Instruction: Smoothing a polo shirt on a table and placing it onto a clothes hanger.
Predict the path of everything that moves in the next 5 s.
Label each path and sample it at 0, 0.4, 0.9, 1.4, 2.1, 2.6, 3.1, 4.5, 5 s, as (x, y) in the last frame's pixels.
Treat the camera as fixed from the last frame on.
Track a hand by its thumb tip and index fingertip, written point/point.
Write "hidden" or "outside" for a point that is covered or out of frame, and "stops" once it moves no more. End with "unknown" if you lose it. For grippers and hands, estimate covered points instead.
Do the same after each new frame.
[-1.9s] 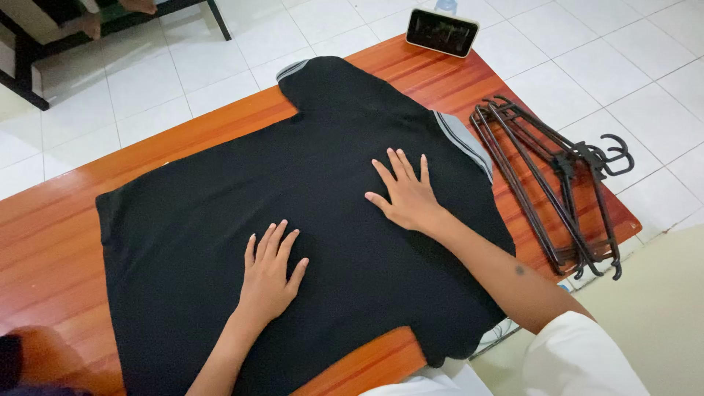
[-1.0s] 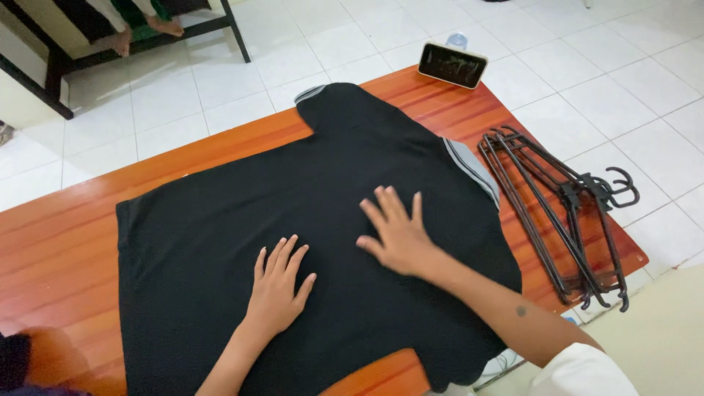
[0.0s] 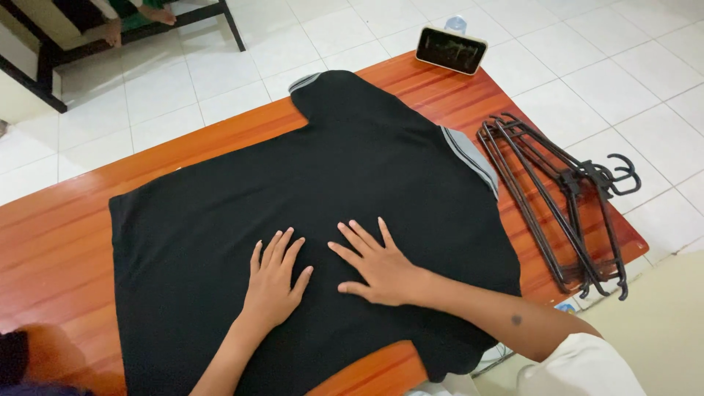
right hand: (341, 290)/(334, 244) (373, 210)/(386, 175) (357, 241)/(353, 204) (351, 248)/(352, 208) (347, 257)/(346, 215) (348, 256)/(350, 212) (375, 209)/(388, 173) (370, 218)/(377, 181) (355, 245)/(352, 207)

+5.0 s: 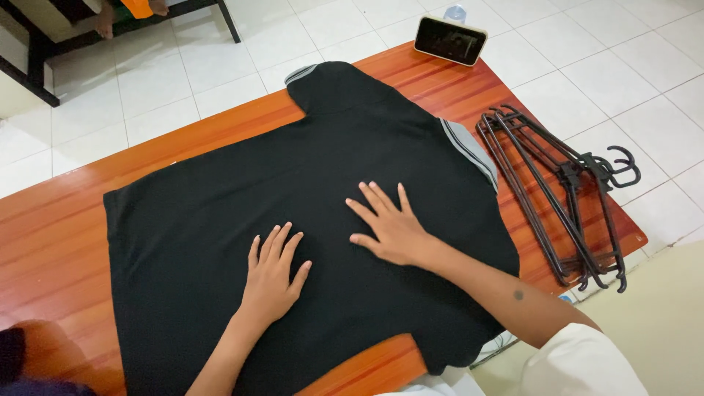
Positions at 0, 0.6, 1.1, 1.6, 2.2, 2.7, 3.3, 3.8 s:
right hand: (353, 239)/(350, 201) (346, 259)/(344, 216) (361, 221)/(370, 181) (368, 208)/(376, 174) (349, 254)/(346, 212) (340, 281)/(332, 235) (346, 258)/(344, 214) (364, 227)/(365, 190)

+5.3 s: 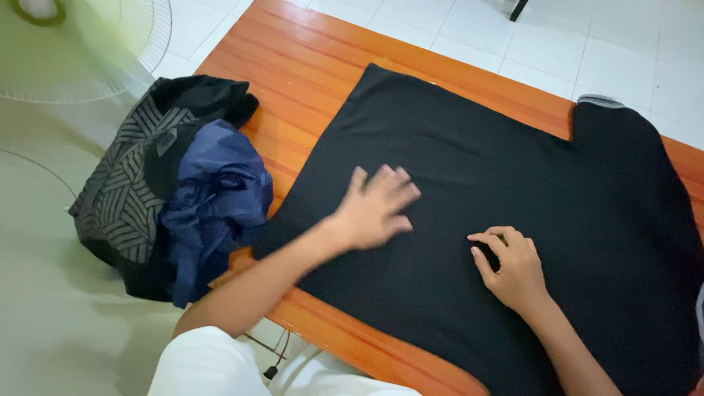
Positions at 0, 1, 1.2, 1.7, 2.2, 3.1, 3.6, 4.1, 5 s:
left hand: (406, 227)/(414, 190) (373, 181)/(364, 144) (385, 194)/(370, 152) (401, 214)/(399, 172) (410, 238)/(406, 189) (415, 248)/(418, 204) (413, 248)/(417, 203) (412, 241)/(418, 202) (409, 233)/(411, 191)

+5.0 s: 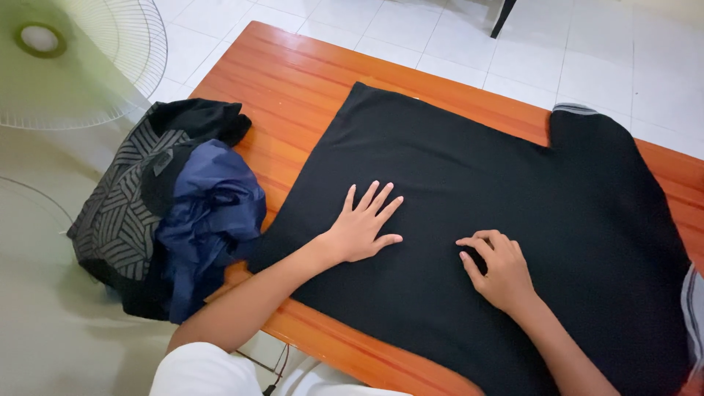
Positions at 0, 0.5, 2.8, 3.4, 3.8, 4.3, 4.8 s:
right hand: (463, 256)/(463, 244) (463, 258)/(462, 246) (512, 290)/(541, 258) (510, 297)/(537, 264) (552, 290)/(589, 269) (539, 290)/(571, 264) (507, 295)/(531, 261)

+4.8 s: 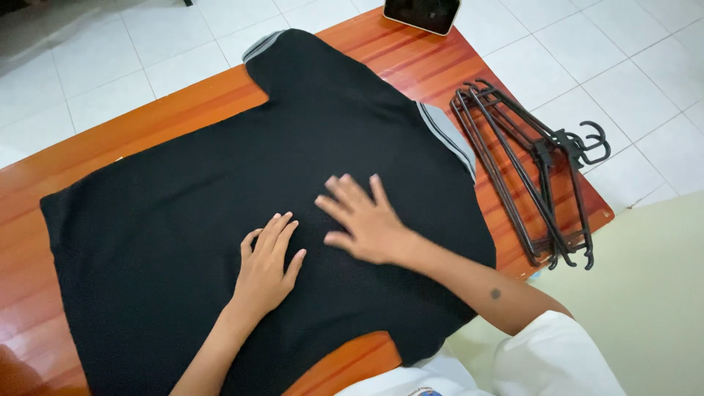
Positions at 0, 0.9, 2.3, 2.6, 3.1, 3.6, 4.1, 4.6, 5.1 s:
right hand: (329, 239)/(323, 195) (350, 196)/(364, 155) (331, 235)/(324, 194) (353, 197)/(367, 156) (356, 185)/(372, 145) (347, 203)/(353, 163) (337, 224)/(334, 183) (325, 248)/(316, 206) (328, 233)/(327, 189)

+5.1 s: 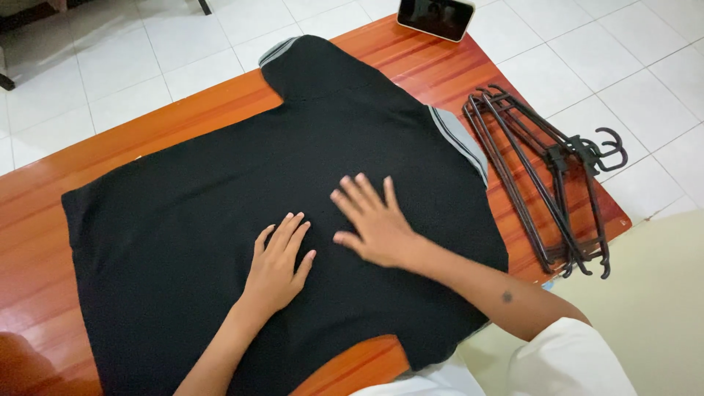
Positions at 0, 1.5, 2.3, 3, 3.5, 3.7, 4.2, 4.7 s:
left hand: (311, 255)/(305, 225) (327, 272)/(307, 223) (323, 267)/(307, 222) stops
right hand: (339, 237)/(338, 193) (343, 231)/(337, 192) (358, 207)/(358, 170) (347, 231)/(344, 191) (340, 240)/(342, 194) (337, 251)/(329, 208) (343, 226)/(348, 181) (365, 193)/(376, 155)

